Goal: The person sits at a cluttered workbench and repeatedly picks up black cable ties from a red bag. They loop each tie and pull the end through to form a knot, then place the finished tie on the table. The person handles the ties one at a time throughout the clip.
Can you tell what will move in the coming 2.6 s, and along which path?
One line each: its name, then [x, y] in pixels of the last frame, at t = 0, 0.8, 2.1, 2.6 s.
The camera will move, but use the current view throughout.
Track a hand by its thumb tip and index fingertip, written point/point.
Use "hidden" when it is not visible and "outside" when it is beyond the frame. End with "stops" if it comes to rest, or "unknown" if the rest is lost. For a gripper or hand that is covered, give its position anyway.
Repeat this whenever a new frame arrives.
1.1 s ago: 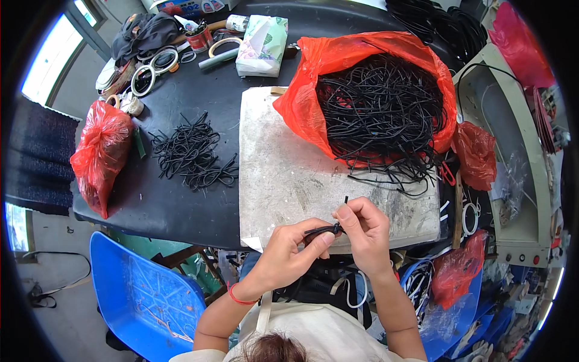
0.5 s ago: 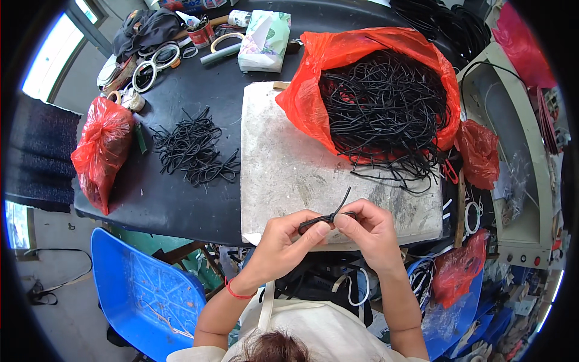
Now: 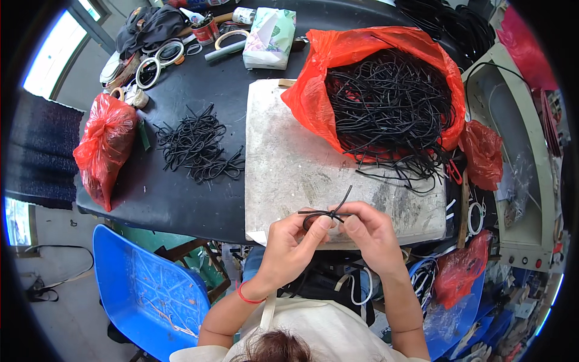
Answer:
left hand: [328, 221]/[333, 219] [337, 210]/[333, 190] [336, 216]/[345, 220] [335, 217]/[339, 208]
right hand: [345, 214]/[336, 214] [352, 182]/[341, 203] [353, 191]/[343, 202] [349, 198]/[346, 198]

